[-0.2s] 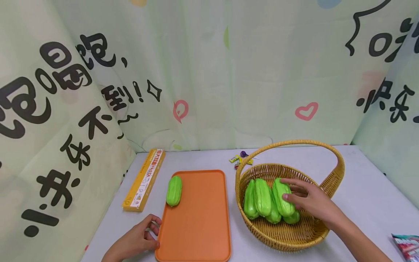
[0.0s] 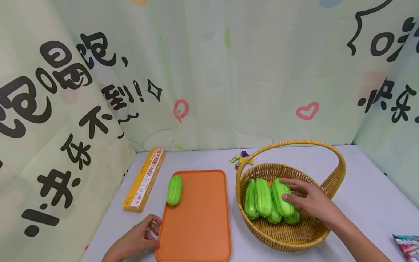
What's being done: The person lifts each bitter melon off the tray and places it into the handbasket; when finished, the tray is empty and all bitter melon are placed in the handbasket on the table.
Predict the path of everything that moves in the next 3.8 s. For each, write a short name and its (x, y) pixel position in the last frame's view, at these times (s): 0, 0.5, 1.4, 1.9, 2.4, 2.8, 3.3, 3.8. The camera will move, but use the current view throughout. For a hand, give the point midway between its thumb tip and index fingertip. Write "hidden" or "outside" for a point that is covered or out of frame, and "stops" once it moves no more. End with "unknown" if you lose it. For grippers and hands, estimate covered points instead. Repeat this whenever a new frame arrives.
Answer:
green bitter melon: (175, 191) (175, 191) (175, 191) (175, 191) (174, 192) (174, 191) (164, 191) (185, 207)
right hand: (284, 185) (283, 185) (238, 192) (179, 181) (179, 179) (180, 181) (171, 180) (192, 190)

